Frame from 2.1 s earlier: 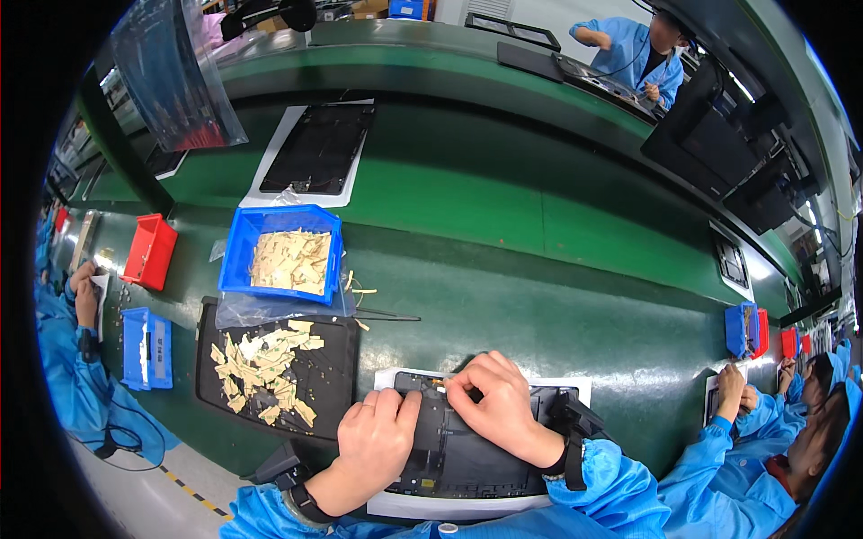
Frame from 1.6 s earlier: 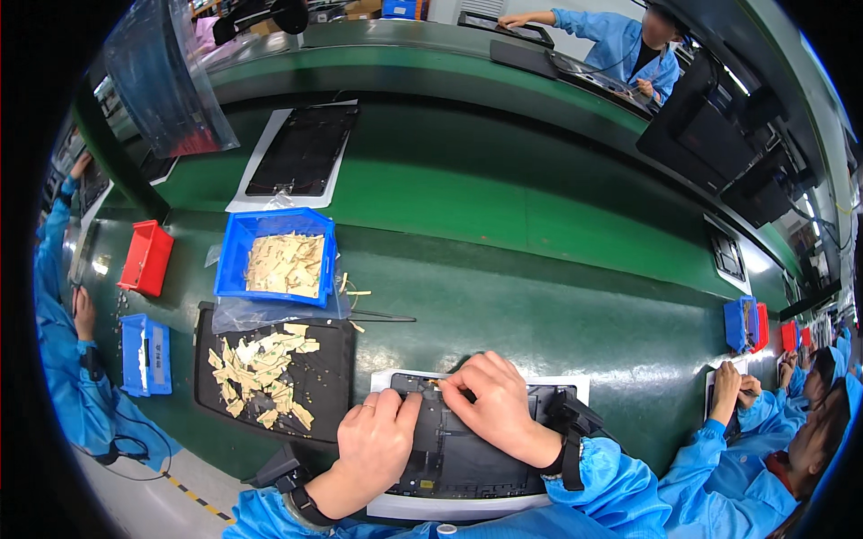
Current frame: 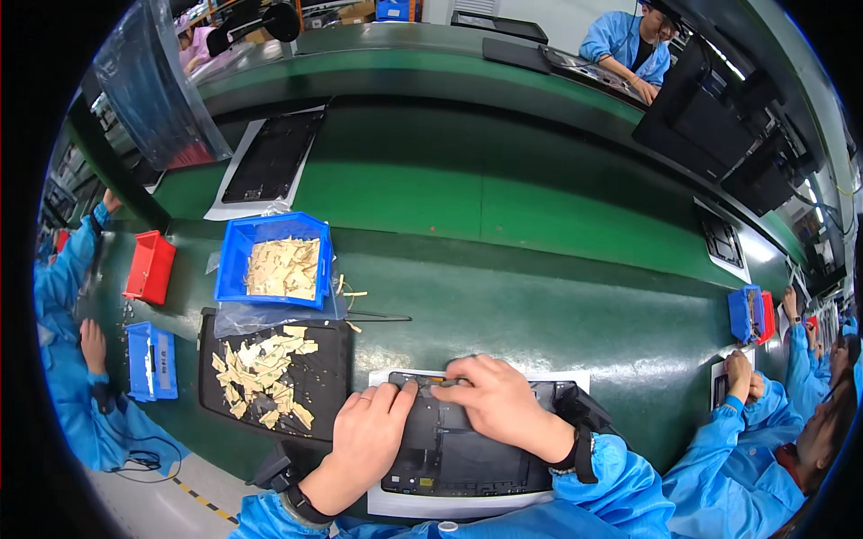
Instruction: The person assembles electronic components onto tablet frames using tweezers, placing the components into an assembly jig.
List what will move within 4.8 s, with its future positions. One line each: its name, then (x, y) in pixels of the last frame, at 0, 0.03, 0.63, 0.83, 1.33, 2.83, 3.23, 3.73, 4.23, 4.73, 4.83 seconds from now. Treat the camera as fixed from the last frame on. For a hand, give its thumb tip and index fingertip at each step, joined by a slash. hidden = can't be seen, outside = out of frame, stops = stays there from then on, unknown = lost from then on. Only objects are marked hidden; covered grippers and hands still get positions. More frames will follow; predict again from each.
black tablet frame on white sheet: (467, 439) (467, 439) (467, 439) (467, 439) (467, 439) (440, 373) (571, 166) (533, 171) stops
black tablet frame on white sheet: (274, 158) (274, 158) (274, 158) (274, 158) (274, 158) (274, 158) (274, 158) (205, 154) (234, 135) (489, 256) (496, 293)
left hand: (400, 414)/(415, 386) (401, 414)/(417, 385) (406, 423)/(416, 384) (408, 422)/(418, 383) (411, 418)/(406, 412) (326, 292)/(310, 273) (205, 212)/(204, 219) (236, 198)/(240, 189) (254, 190)/(255, 160) (461, 346)/(489, 303) (495, 422)/(512, 386)
right hand: (466, 394)/(442, 391) (467, 393)/(445, 392) (480, 383)/(462, 383) (458, 383)/(450, 375) (431, 380)/(437, 375) (547, 363)/(547, 332) (653, 202)/(659, 202) (564, 286)/(566, 276) (534, 284)/(533, 277) (543, 258)/(512, 250) (544, 295)/(530, 280)

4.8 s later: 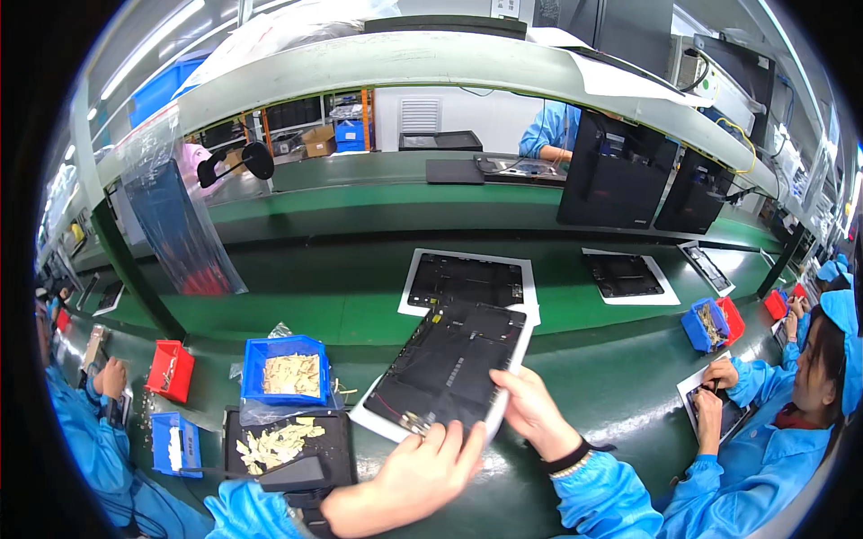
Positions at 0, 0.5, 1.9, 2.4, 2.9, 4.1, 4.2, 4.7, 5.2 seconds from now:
black tablet frame on white sheet: (448, 371) (477, 470) (469, 491) stops
small amber flex component: hidden hidden hidden (292, 468) (410, 477) (432, 464) (431, 463) (441, 455) (443, 450)
left hand: (467, 463)/(471, 432) (456, 531)/(466, 518) (294, 442)/(284, 431) (288, 473)/(277, 469) (401, 480)/(403, 458) (420, 477)/(421, 467) (417, 477)/(420, 464) (436, 465)/(433, 456) (366, 431)/(365, 429)
right hand: (493, 370)/(482, 362) (521, 444)/(503, 439) (422, 470)/(426, 467) (423, 478)/(427, 474) (418, 486)/(423, 482) (441, 466)/(437, 459) (441, 466)/(437, 460) (442, 464)/(442, 457) (453, 454)/(454, 450)

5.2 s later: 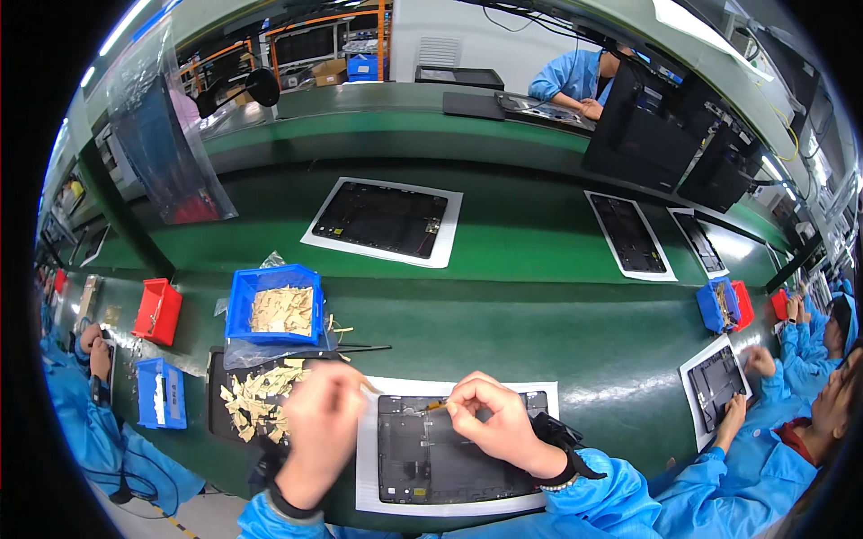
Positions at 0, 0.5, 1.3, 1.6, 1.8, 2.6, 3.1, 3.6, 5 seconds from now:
small amber flex component: (437, 406) (440, 398) (431, 413) (424, 420) (433, 427) (374, 416) (424, 443) (430, 449) (421, 406)
left hand: (351, 382)/(350, 379) (265, 324)/(262, 319) (412, 422)/(415, 417) (410, 438)/(421, 426) (418, 437)/(426, 425) (367, 418)/(348, 379) (418, 447)/(411, 410) (421, 452)/(413, 417) (395, 440)/(398, 415)
right hand: (448, 411)/(450, 407) (453, 402)/(453, 401) (440, 420)/(429, 424) (440, 423)/(433, 431) (439, 424)/(433, 427) (344, 338)/(348, 335) (434, 445)/(428, 436) (439, 448)/(439, 442) (432, 407)/(434, 404)

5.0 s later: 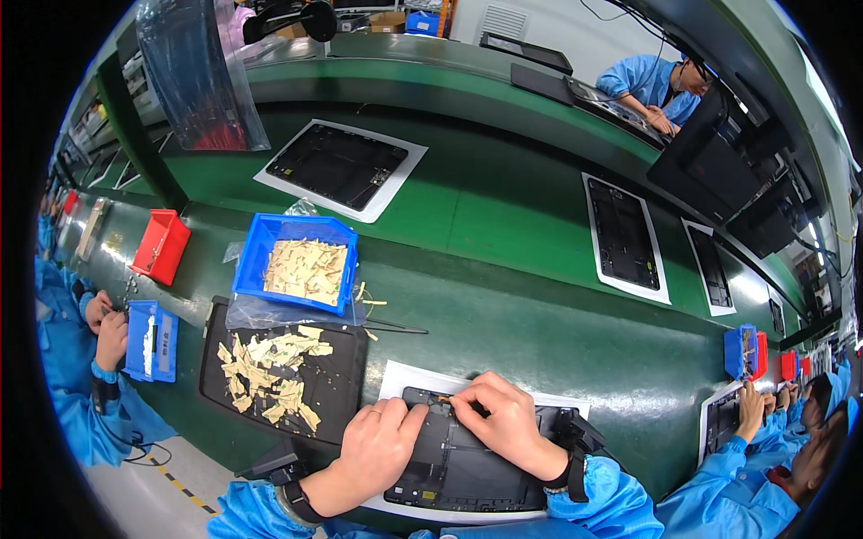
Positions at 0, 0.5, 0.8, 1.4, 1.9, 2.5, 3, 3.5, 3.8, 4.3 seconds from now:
left hand: (412, 433)/(421, 407) (413, 431)/(423, 406) (414, 431)/(426, 407) (415, 431)/(431, 406) (411, 425)/(432, 405) (420, 428)/(449, 401) (414, 439)/(428, 404) (417, 431)/(435, 399) (411, 430)/(420, 409) (431, 439)/(427, 430)
right hand: (458, 402)/(462, 400) (457, 402)/(461, 401) (455, 404)/(462, 403) (454, 403)/(462, 403) (454, 403)/(463, 404) (469, 385)/(476, 382) (461, 400)/(467, 393) (455, 399)/(454, 393) (443, 394)/(447, 389) (441, 394)/(447, 391)

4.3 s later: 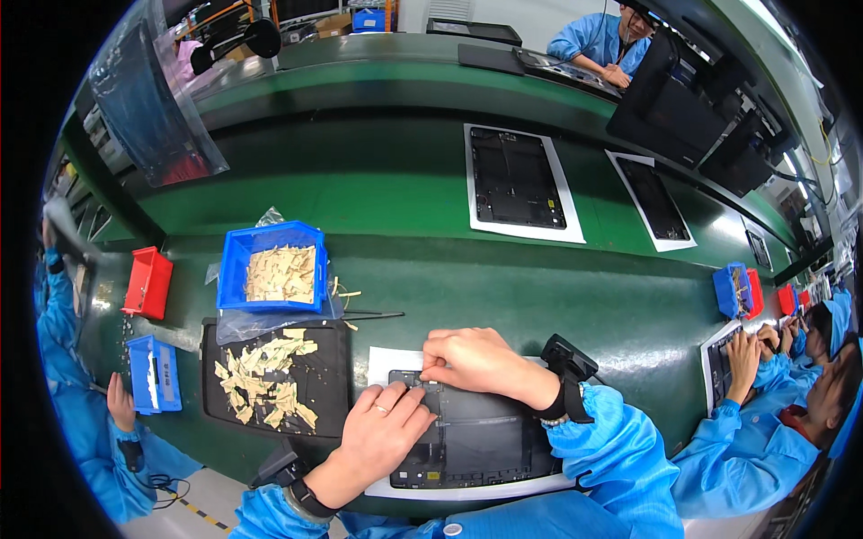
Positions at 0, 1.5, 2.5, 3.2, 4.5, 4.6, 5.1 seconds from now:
black tablet frame on white sheet: (473, 431) (476, 420) (465, 394) (318, 150) (273, 158) stops
black tablet frame on white sheet: (516, 178) (516, 178) (516, 178) (516, 178) (498, 407) (482, 420) (469, 424)
left hand: (427, 419)/(421, 411) (399, 372)/(387, 331) (339, 366)/(286, 307) (391, 394)/(373, 349) (425, 419)/(417, 379) (405, 434)/(396, 390) (427, 380)/(418, 373)
right hand: (429, 373)/(436, 369) (461, 350)/(461, 351) (630, 406)/(549, 359) (394, 127)/(424, 122) (495, 521)/(469, 511) outside/(474, 523) (469, 371)/(473, 366)

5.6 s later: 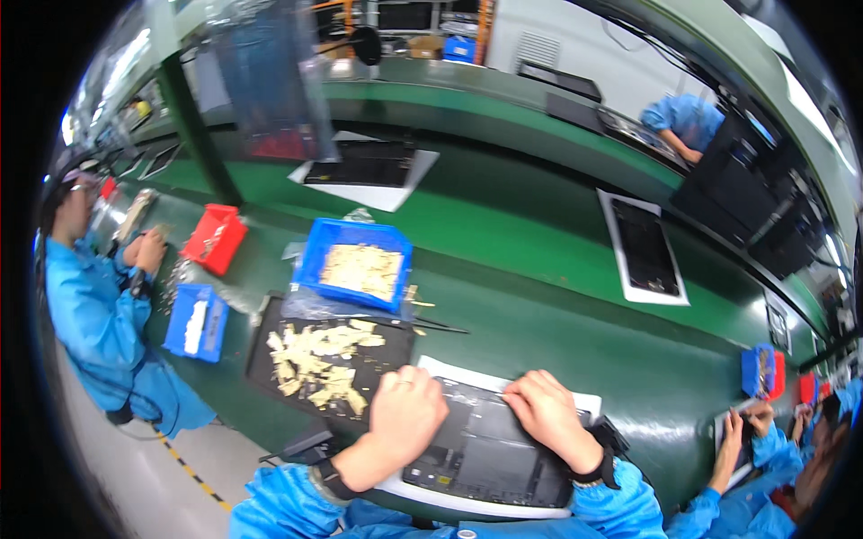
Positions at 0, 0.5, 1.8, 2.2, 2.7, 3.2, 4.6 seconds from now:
left hand: (437, 398)/(430, 397) (338, 362)/(328, 349) (469, 429)/(488, 421) (473, 441)/(474, 435) (474, 430)/(476, 420) (481, 423)/(484, 408) (452, 422)/(464, 411)
right hand: (508, 398)/(513, 395) (514, 396)/(521, 395) (483, 436)/(482, 441) (495, 432)/(491, 427) (507, 424)/(506, 407) (494, 429)/(496, 421) (483, 416)/(475, 419)

